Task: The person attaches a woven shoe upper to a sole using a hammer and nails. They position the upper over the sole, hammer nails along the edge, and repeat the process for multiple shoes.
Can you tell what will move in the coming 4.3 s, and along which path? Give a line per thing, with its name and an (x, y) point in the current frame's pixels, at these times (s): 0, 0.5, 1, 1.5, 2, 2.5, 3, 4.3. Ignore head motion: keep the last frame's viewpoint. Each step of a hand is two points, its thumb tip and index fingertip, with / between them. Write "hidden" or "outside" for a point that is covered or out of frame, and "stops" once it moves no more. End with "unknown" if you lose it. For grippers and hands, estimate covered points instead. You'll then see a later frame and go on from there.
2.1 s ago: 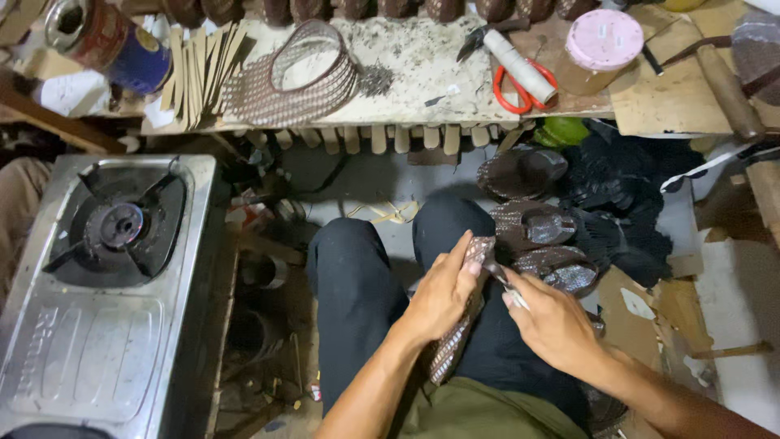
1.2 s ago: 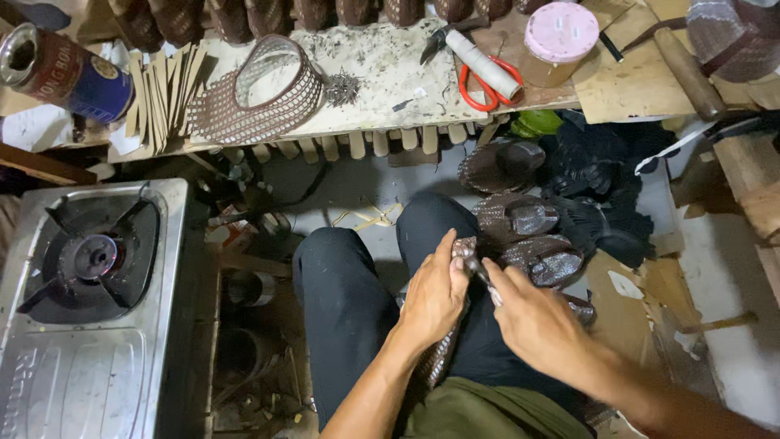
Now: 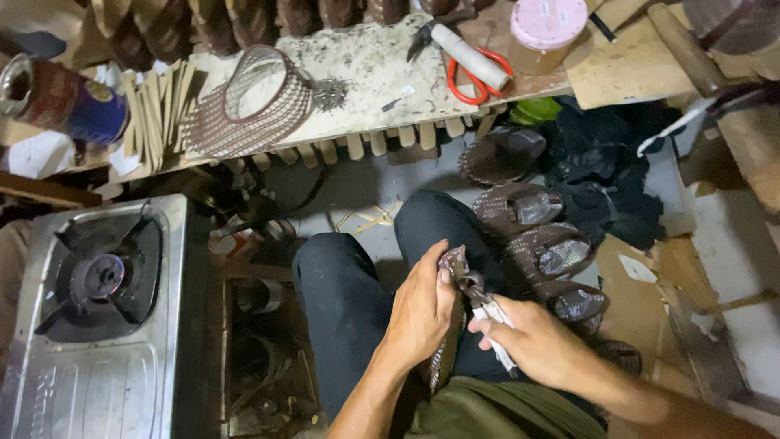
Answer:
brown woven shoe on wooden last: (450, 320) (448, 329) (442, 331) (418, 318) (421, 304) (418, 312) (425, 310) (416, 304)
lasting pliers with white-wrapped handles: (489, 313) (489, 314) (480, 336) (487, 381) hidden hidden hidden hidden
hammer with white-wrapped handle: (461, 52) (461, 52) (461, 52) (461, 52) (444, 39) (455, 270) (448, 251) (426, 96)
left hand: (445, 275)/(443, 243) (447, 296)/(445, 253) (430, 281)/(434, 259) (396, 259)/(400, 239) (377, 234)/(413, 228) (365, 233)/(412, 224) (360, 231)/(406, 213) (401, 247)/(401, 226)
right hand: (479, 319)/(471, 309) (484, 327)/(493, 323) (494, 350)/(490, 343) (457, 236)/(461, 214) (446, 52)/(438, 30) (452, 295)/(451, 276) (460, 281)/(455, 243) (443, 118)/(433, 78)

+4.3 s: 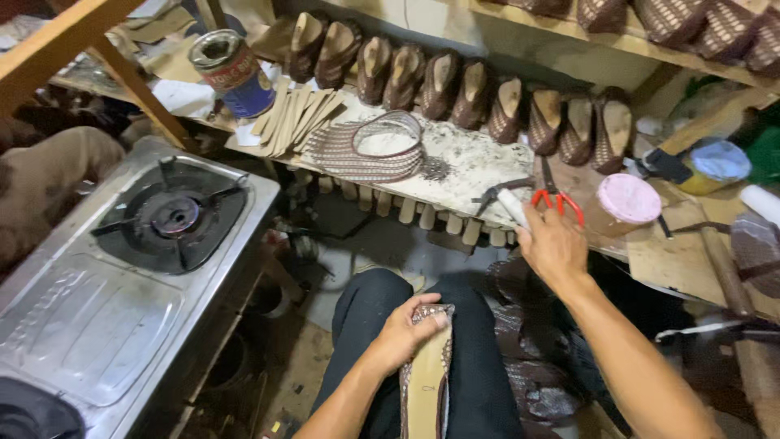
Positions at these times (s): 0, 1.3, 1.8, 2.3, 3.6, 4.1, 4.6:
brown woven shoe on wooden last: (428, 376) (390, 373) (374, 364) (358, 354) (470, 410) (449, 375) (412, 355)
lasting pliers with white-wrapped handles: hidden hidden hidden hidden (526, 437) (492, 391) (435, 365)
hammer with white-wrapped handle: (514, 207) (524, 220) stops
left hand: (439, 317)/(441, 299) (391, 378)/(386, 325) (186, 230)/(161, 190) (351, 327)/(342, 280) (462, 438)/(465, 369) (463, 398)/(449, 334) (388, 332)/(401, 305)
right hand: (521, 230)/(527, 197) (458, 363)/(457, 349) unknown

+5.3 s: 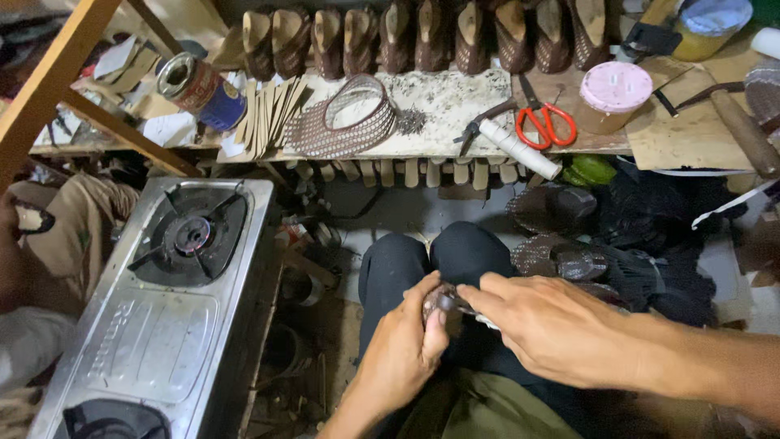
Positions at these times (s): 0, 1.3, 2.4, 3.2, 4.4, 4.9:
brown woven shoe on wooden last: (440, 307) (429, 314) (440, 322) (434, 326) (431, 325) (428, 326)
lasting pliers with white-wrapped handles: (478, 315) (472, 340) (474, 354) (457, 374) (463, 378) (454, 360)
left hand: (439, 313)/(434, 273) (421, 319)/(420, 286) (431, 343)/(423, 302) (416, 351)/(415, 317) (405, 358)/(408, 327) (395, 351)/(394, 324)
right hand: (510, 336)/(466, 295) (469, 353)/(451, 320) (484, 377)/(459, 339) (467, 396)/(448, 340) (463, 393)/(458, 377) (449, 380)/(448, 380)

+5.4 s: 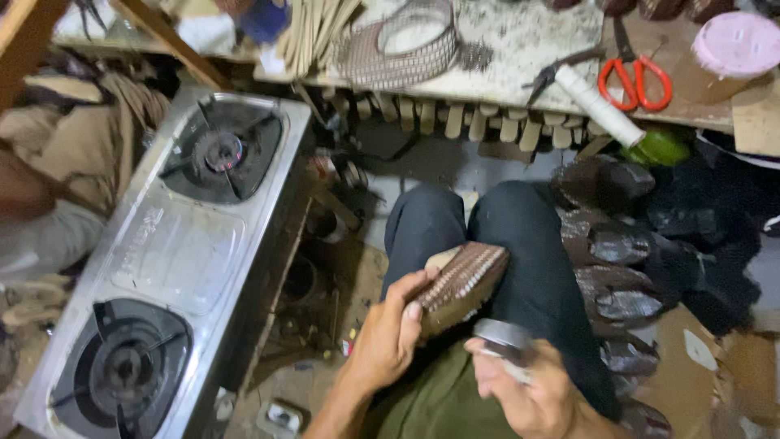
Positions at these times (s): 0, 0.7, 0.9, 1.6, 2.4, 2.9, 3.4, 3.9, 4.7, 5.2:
brown woven shoe on wooden last: (461, 287) (475, 286) (484, 284) (480, 289) (483, 286) (482, 284) (483, 283) (484, 283) (479, 297) (455, 292)
lasting pliers with white-wrapped handles: (503, 350) (472, 361) stops
hammer with white-wrapped handle: (590, 99) (590, 99) (570, 79) (567, 259) (612, 216) (705, 241) (537, 255) (571, 260) (586, 109) (583, 101)
left hand: (413, 303)/(420, 272) (472, 210)/(466, 212) (489, 204)/(490, 208) (489, 211)/(496, 207) (477, 195)/(498, 201) (474, 190)/(497, 196) (476, 187)/(499, 192) (466, 196)/(499, 216) (456, 225)/(490, 238) (417, 230)/(447, 226)
right hand: (472, 357)/(464, 340) (557, 154)/(570, 133) (569, 112)/(580, 82) (567, 277)/(567, 262) (584, 230)/(588, 212) (619, 248)/(599, 246) (546, 280)/(551, 280) (564, 288)/(569, 269) (576, 144)/(593, 98) (524, 234)/(525, 210)

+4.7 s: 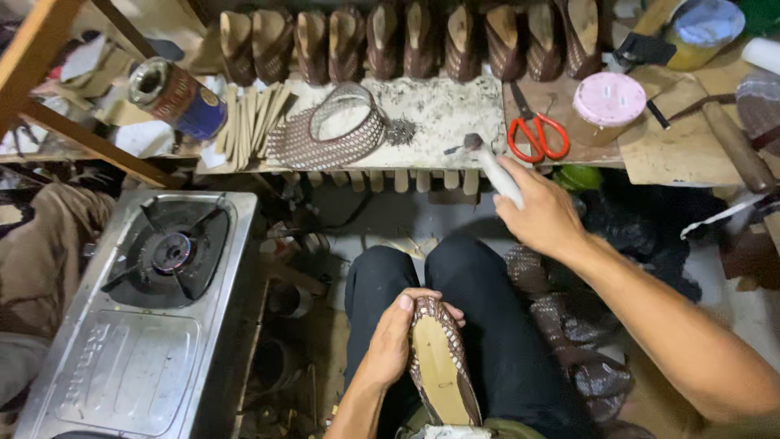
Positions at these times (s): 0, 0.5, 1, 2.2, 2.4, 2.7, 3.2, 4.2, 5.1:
brown woven shoe on wooden last: (440, 362) (419, 359) (473, 327) (458, 388) (461, 385) (474, 383) (482, 380) (482, 383) (384, 346)
left hand: (406, 295)/(441, 299) (372, 303)/(401, 292) (383, 252)/(412, 233) (447, 386)/(439, 300) (467, 389)/(440, 298) (487, 379)/(462, 292) (498, 372)/(475, 287) (489, 387)/(465, 310) (352, 288)/(342, 255)
right hand: (497, 201)/(502, 161) (474, 287)/(470, 263) (487, 367)/(491, 329) (457, 376)/(454, 308) (469, 353)/(458, 306) (497, 343)/(483, 316) (505, 323)/(496, 303) (496, 381)/(475, 331) outside/(430, 420)

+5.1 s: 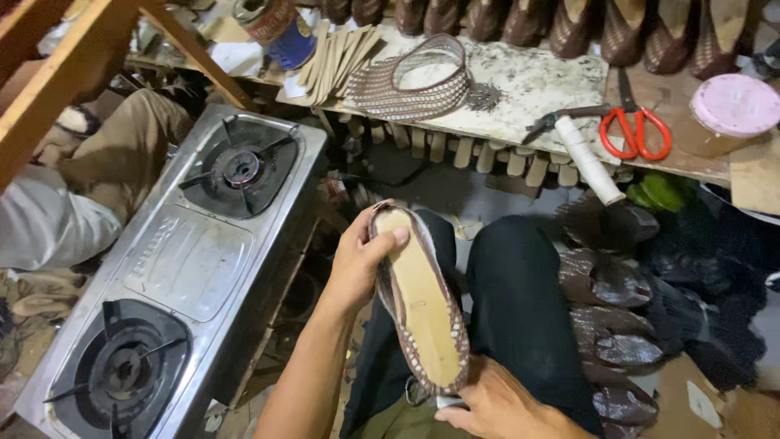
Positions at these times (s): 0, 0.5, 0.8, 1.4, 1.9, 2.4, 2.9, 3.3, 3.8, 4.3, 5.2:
brown woven shoe on wooden last: (419, 299) (442, 300) (491, 329) (510, 342) (509, 340) (512, 340) (500, 328) (519, 314) (486, 260) (485, 262) (479, 264)
lasting pliers with white-wrapped handles: (450, 401) (532, 383) (529, 366) (581, 350) (563, 359) (571, 346) (539, 336) (572, 347) (532, 304) (514, 313) (526, 298)
left hand: (403, 235)/(399, 204) (430, 251)/(422, 221) (498, 314)/(487, 254) (521, 334)/(513, 266) (522, 329)/(517, 264) (525, 327)/(517, 263) (511, 312)/(502, 254) (517, 376)/(483, 291) (467, 291)/(477, 239) (476, 286)/(486, 248) (499, 271)/(501, 238)
right hand: (446, 410)/(443, 383) (538, 402)/(536, 375) (544, 395)/(524, 375) (568, 362)/(562, 372) (563, 367)/(550, 352) (565, 359)/(553, 335) (524, 337)/(523, 327) (558, 339)/(553, 338) (529, 299)/(522, 286) (513, 321)/(507, 304) (523, 310)/(527, 304)

